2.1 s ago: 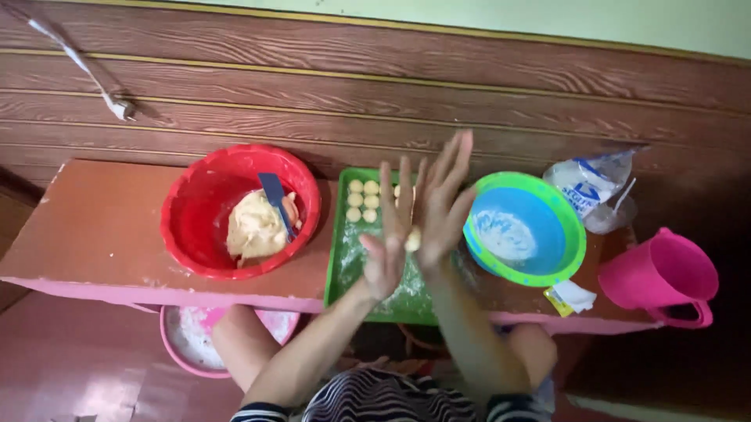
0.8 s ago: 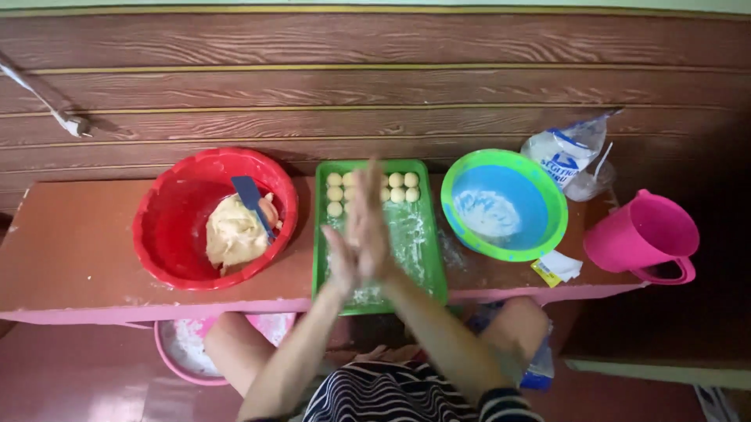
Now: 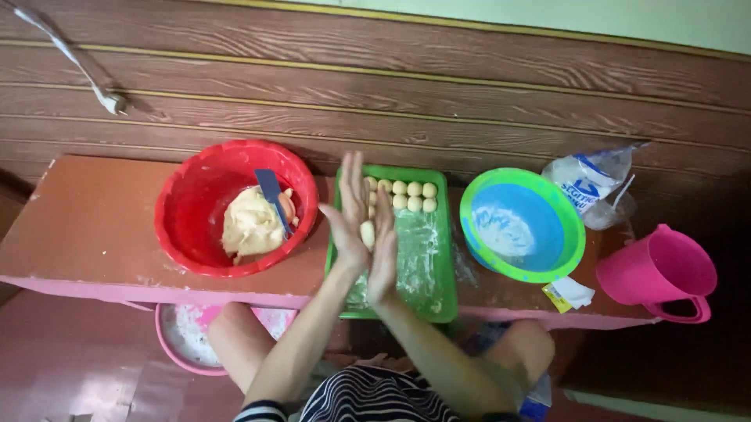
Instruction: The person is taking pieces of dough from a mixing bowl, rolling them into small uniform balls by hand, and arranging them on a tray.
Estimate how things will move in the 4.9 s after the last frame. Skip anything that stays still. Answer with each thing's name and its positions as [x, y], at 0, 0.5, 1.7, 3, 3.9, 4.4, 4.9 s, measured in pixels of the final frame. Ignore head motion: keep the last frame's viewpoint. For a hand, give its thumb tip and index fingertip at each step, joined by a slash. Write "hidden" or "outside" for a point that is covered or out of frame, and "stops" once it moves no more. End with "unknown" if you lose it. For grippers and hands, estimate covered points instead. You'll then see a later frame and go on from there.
small piece of pale yellow dough: [367, 234] [359, 236] [374, 243] [372, 268] [370, 259] stops
left hand: [317, 207]/[353, 154] [341, 201]/[368, 165] [376, 245]/[369, 230] [371, 244]/[388, 273] [382, 242]/[392, 268] [362, 245]/[381, 248] [371, 246]/[385, 250]
right hand: [393, 220]/[388, 183] [371, 218]/[384, 179] [385, 245]/[375, 239] [376, 272]/[387, 290] [373, 264]/[369, 279] [369, 264]/[372, 287] [376, 262]/[364, 273]

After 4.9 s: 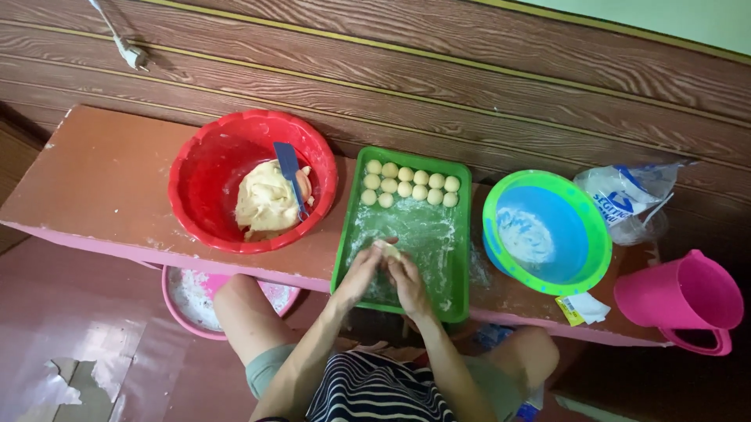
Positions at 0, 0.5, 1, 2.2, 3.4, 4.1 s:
small piece of pale yellow dough: [388, 250] [380, 247] [380, 249] [369, 250] [359, 246] [369, 244]
left hand: [390, 242]/[403, 246] [382, 237]/[395, 236] [366, 232]/[382, 231] [364, 238]/[366, 220] [372, 249]/[345, 212] [385, 252]/[356, 214]
right hand: [392, 258]/[378, 266] [384, 257]/[379, 269] [381, 260]/[384, 267] [375, 264]/[385, 242] [368, 264]/[364, 279] [384, 260]/[383, 281]

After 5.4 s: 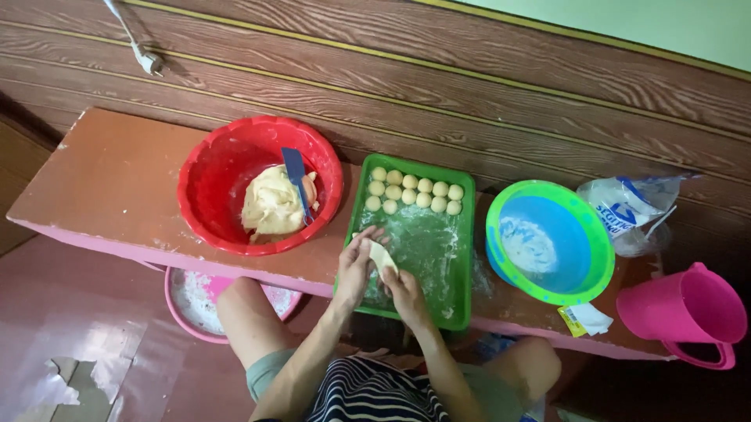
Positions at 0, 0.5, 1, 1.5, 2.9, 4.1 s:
small piece of pale yellow dough: [379, 256] [380, 263] [386, 265] [375, 267] [377, 249] [363, 252]
left hand: [366, 241]/[376, 228] [368, 244]/[366, 226] [363, 240]/[377, 242] [355, 238]/[374, 247] [388, 254]/[392, 237] [372, 252]/[376, 252]
right hand: [380, 269]/[381, 292] [397, 278]/[401, 262] [405, 276]/[412, 271] [395, 287]/[390, 279] [381, 256]/[387, 251] [399, 252]/[390, 247]

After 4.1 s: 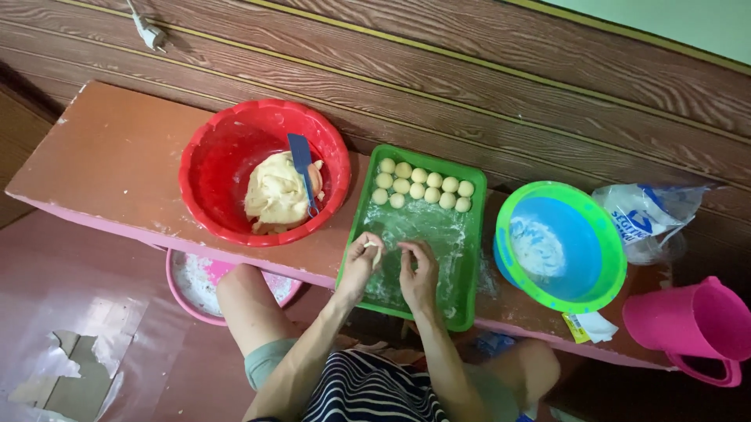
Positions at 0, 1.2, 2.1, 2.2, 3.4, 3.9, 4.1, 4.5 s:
small piece of pale yellow dough: [370, 246] [372, 245] hidden hidden hidden hidden [423, 258] [427, 253]
left hand: [379, 246]/[383, 248] [380, 234]/[380, 244] [364, 232]/[361, 263] [356, 236]/[355, 269] [415, 261]/[404, 225] [414, 260]/[416, 238] stops
right hand: [407, 249]/[397, 243] [400, 248]/[395, 246] [389, 253]/[383, 249] [389, 252]/[383, 248] [420, 243]/[416, 242] [459, 242]/[443, 263] [437, 244]/[433, 237] [433, 245]/[425, 234]

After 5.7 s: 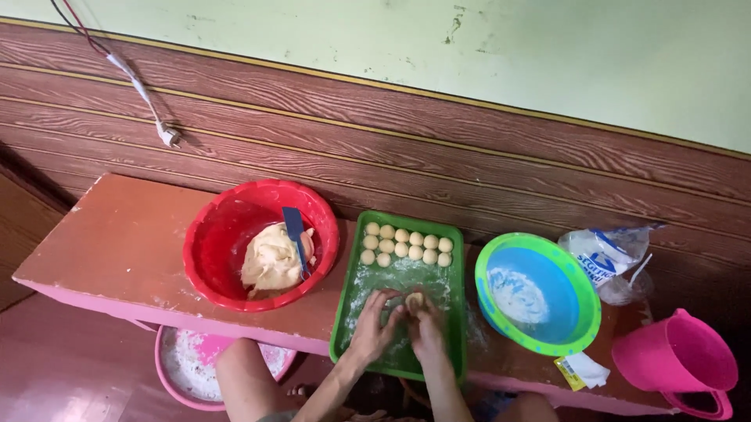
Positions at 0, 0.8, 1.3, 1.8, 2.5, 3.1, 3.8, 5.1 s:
small piece of pale yellow dough: [414, 302] [390, 305] [390, 312] [399, 307] [412, 301] [405, 302] [416, 315] [404, 323]
left hand: [401, 308]/[401, 296] [386, 311]/[401, 299] [388, 311]/[392, 315] [401, 321]/[408, 296] [393, 301]/[400, 300] [395, 300]/[399, 299] [389, 293]/[398, 284] [415, 287]/[408, 240]
right hand: [411, 300]/[413, 288] [405, 296]/[390, 295] [398, 299]/[381, 301] [396, 304]/[388, 291] [409, 300]/[404, 310] [408, 301]/[399, 297] [424, 294]/[415, 284] [414, 292]/[427, 241]

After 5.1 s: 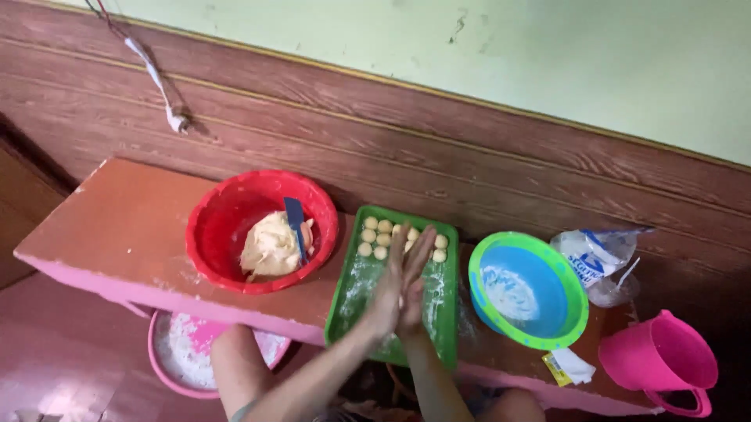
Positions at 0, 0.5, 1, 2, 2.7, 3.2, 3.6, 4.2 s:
small piece of pale yellow dough: [400, 301] [394, 307] [398, 306] hidden hidden [400, 298] [414, 292] [397, 292]
left hand: [412, 267]/[407, 224] [381, 262]/[397, 229] [375, 266]/[395, 231] [345, 291]/[386, 279] [286, 285]/[350, 260] [360, 307]/[388, 234] [378, 305]/[402, 229] [384, 270]/[407, 193]
right hand: [411, 271]/[425, 225] [415, 301]/[426, 242] [417, 276]/[433, 241] outside/[321, 330] [314, 407]/[318, 308] [377, 284]/[416, 242] [434, 268]/[442, 211] [416, 306]/[426, 237]

